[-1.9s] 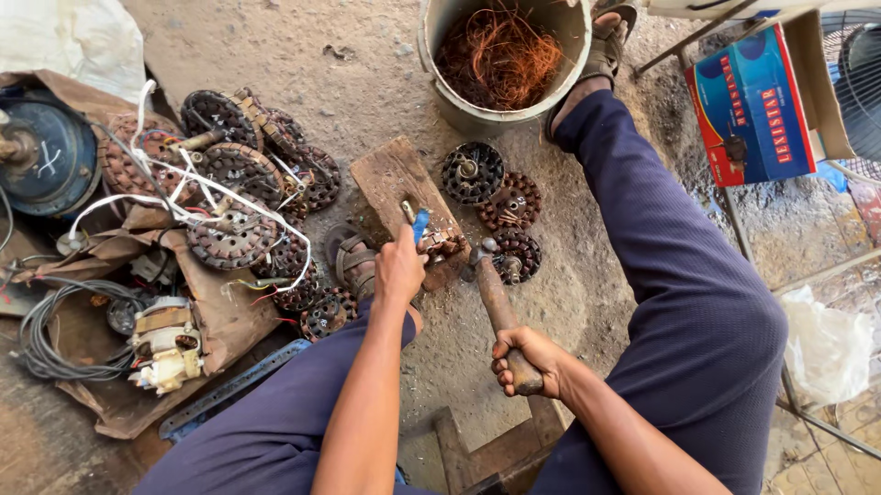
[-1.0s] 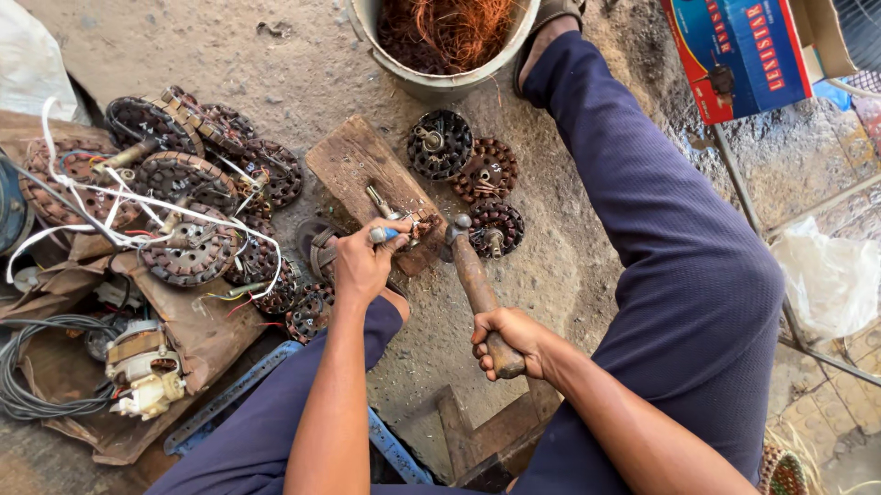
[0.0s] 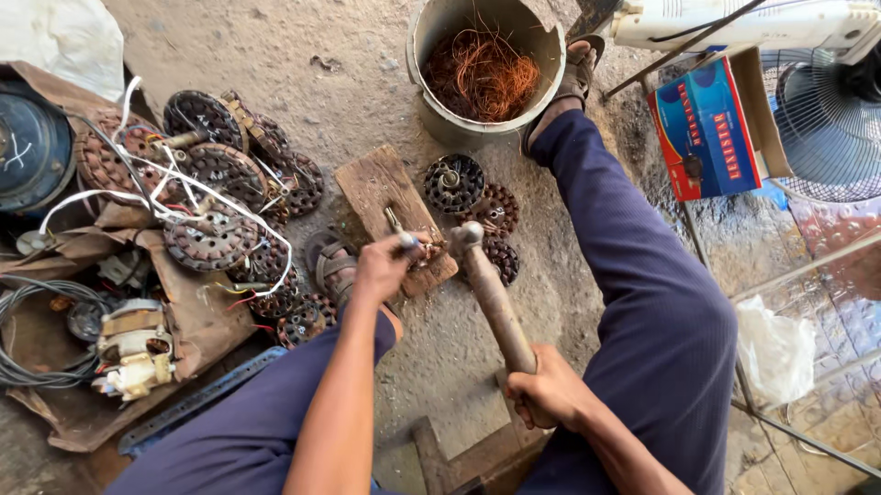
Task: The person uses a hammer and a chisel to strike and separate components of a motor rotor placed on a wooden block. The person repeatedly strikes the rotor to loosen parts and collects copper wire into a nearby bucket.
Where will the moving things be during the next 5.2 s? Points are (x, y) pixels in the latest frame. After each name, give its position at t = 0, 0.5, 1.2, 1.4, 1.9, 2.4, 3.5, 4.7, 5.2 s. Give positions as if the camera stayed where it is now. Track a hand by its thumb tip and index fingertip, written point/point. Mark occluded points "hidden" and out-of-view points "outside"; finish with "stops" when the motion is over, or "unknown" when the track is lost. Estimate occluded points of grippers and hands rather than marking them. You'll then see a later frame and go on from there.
wooden-handled hammer: (496, 305) (471, 312) (469, 314) (469, 313) (467, 314) (466, 312) (641, 269) (629, 281) (556, 243)
blue-handled chisel: (403, 245) (377, 248) (398, 233) (410, 233) (405, 230) (410, 234) (435, 235) (410, 237) (430, 237)
left hand: (418, 245)/(420, 236) (396, 273)/(377, 255) (415, 238)/(412, 229) (418, 231)/(417, 219) (421, 235)/(417, 229) (422, 238)/(418, 233) (426, 233)/(437, 212) (421, 234)/(411, 234) (427, 233)/(436, 216)
right hand: (513, 388)/(515, 385) (472, 349)/(477, 355) (467, 352)/(472, 355) (468, 352)/(472, 355) (464, 355)/(467, 358) (464, 356)/(467, 358) (523, 337)/(534, 315) (624, 465)/(618, 437) (599, 390)/(600, 379)

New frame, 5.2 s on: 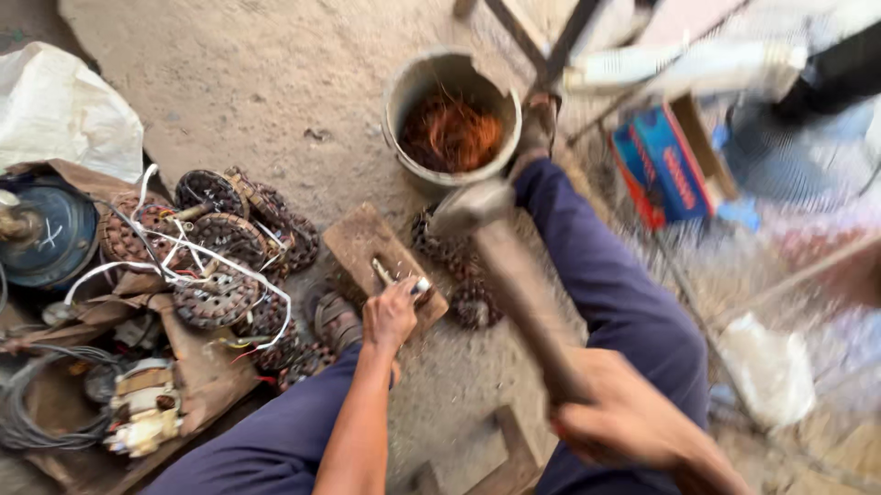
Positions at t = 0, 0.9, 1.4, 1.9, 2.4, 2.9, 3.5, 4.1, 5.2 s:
wooden-handled hammer: (520, 286) (524, 312) (511, 343) (512, 311) (476, 304) (481, 341) (496, 313) (483, 316) (472, 344)
blue-handled chisel: (416, 289) (420, 286) (382, 276) (398, 282) (407, 285) (428, 265) (400, 282) (403, 294) (419, 279)
left hand: (412, 285)/(420, 269) (414, 280)/(413, 275) (399, 275)/(391, 283) (409, 285)/(402, 279) (410, 287)/(404, 279) (413, 284)/(418, 279) (414, 283)/(401, 273) (410, 294)/(404, 280) (418, 294)/(408, 270)
right hand: (572, 424)/(574, 413) (545, 429)/(543, 418) (526, 441)/(527, 436) (548, 453)/(552, 435) (519, 391)/(517, 377) (514, 409)/(517, 405) (534, 415)/(530, 403) (514, 427)/(511, 409) (480, 402)/(484, 398)

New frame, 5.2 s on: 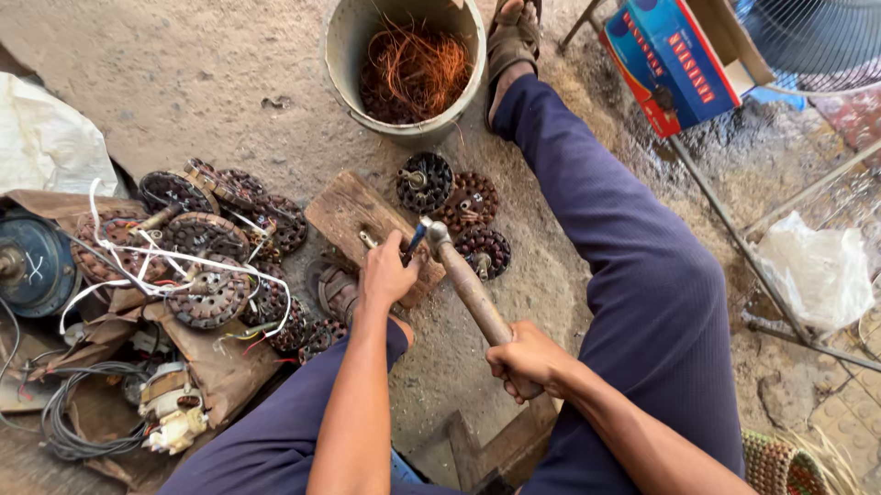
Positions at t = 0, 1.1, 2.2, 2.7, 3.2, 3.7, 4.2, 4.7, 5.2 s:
wooden-handled hammer: (476, 302) (485, 273) (472, 293) (466, 315) (473, 310) (475, 312) (478, 308) stops
blue-handled chisel: (416, 241) (397, 264) (393, 263) (334, 269) (377, 261) (378, 249) (372, 256) (377, 257) (392, 252)
left hand: (417, 257)/(403, 233) (403, 267)/(398, 254) (399, 265)/(398, 253) (350, 264)/(352, 267) (381, 284)/(368, 277) (383, 246)/(382, 231) (391, 258)/(390, 248) (393, 257)/(393, 248) (402, 252)/(401, 238)
right hand: (491, 360)/(495, 354) (512, 369)/(511, 362) (488, 362)/(491, 358) (469, 353)/(477, 359) (479, 343)/(488, 348) (479, 343)/(486, 348) (486, 340)/(491, 343) (485, 341)/(491, 344) (532, 411)/(522, 393)

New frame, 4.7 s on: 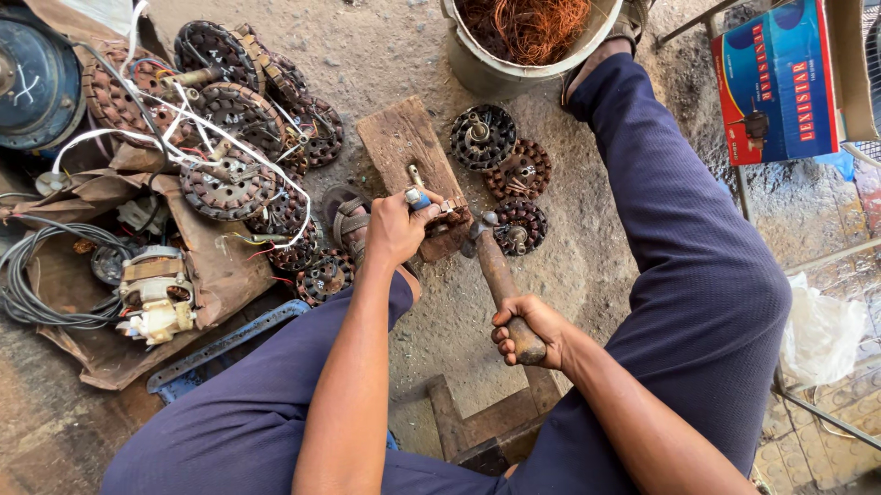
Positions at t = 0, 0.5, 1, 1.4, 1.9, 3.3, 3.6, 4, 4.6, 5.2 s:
wooden-handled hammer: (500, 282) (557, 275) (592, 209) (538, 268) (540, 290) (533, 273) (533, 279) (514, 287) (500, 287) (496, 289)
blue-handled chisel: (418, 202) (432, 202) (445, 194) (451, 198) (401, 178) (462, 196) (447, 192) (418, 171) (406, 199) (416, 182)
left hand: (435, 207)/(437, 198) (443, 205)/(446, 190) (455, 191)/(449, 182) (436, 181)/(458, 161) (429, 177)/(430, 175) (477, 206)/(464, 180) (466, 191)/(453, 182) (440, 174)/(451, 172) (412, 230)/(402, 207) (434, 191)/(419, 185)
right hand: (500, 318)/(505, 323) (591, 397)/(577, 377) (627, 339)/(624, 315) (552, 328)/(558, 316) (549, 351)/(553, 354) (562, 344)/(565, 334) (541, 333)/(547, 339) (523, 339)/(531, 346) (501, 329)/(506, 331) (495, 331)/(499, 334)

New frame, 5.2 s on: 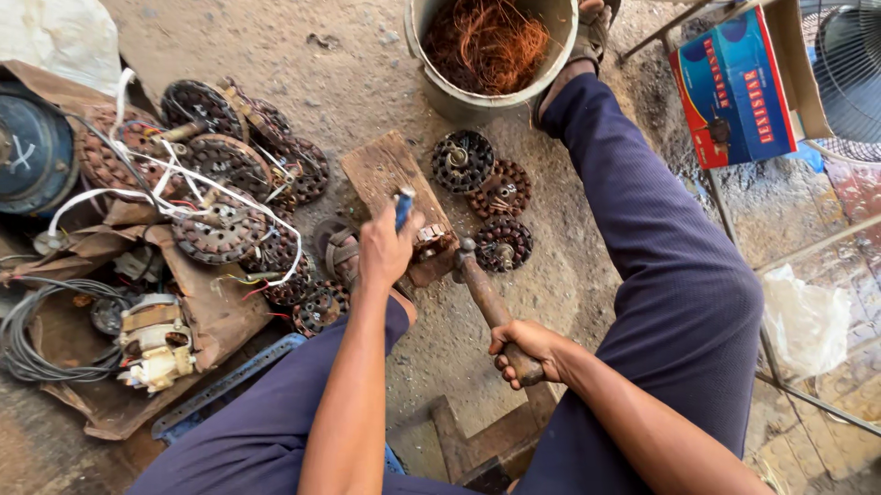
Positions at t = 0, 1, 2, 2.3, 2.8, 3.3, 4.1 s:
wooden-handled hammer: (490, 305) (482, 308) (853, 329) (522, 309) (532, 293) (540, 285) (517, 288)
blue-handled chisel: (403, 209) (414, 221) (441, 224) (417, 217) (403, 219) (415, 241) (429, 227)
left hand: (421, 216)/(406, 212) (426, 228)/(419, 220) (422, 228)/(442, 204) (425, 223)/(412, 218) (422, 224)/(415, 214) (429, 233)/(427, 219) (428, 227)/(432, 221)
right hand: (492, 346)/(496, 349) (480, 349)/(484, 352) (573, 356)/(585, 356) (533, 363)/(537, 371) (535, 369)/(535, 364) (533, 399)/(540, 394) (524, 358)/(528, 355)

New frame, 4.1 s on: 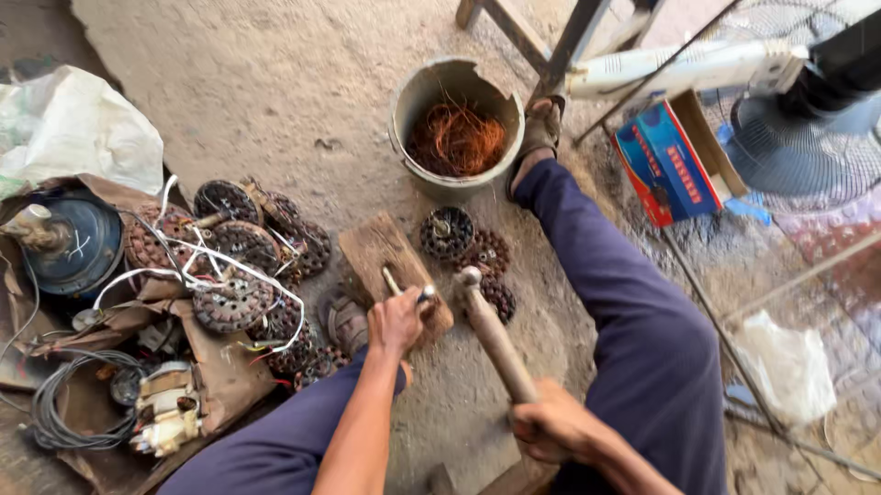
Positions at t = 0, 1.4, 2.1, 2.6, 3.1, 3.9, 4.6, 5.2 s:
wooden-handled hammer: (500, 346) (467, 377) (481, 379) (479, 378) (479, 373) (489, 327) (512, 389) (501, 372)
blue-handled chisel: (421, 297) (400, 285) (403, 296) (402, 287) (400, 292) (421, 293) (426, 302) (395, 291)
left hand: (420, 297)/(424, 291) (418, 284)/(416, 281) (404, 323)/(394, 308) (412, 291)/(411, 274) (415, 297)/(411, 289) (428, 295)/(424, 277) (426, 297)/(428, 277) (412, 297)/(409, 291)
right hand: (511, 414)/(515, 412) (469, 414)/(474, 423) (487, 417)/(490, 426) (484, 418)/(487, 425) (485, 415)/(490, 420) (482, 413)/(503, 409) (530, 451)/(532, 453) (507, 440)/(513, 444)

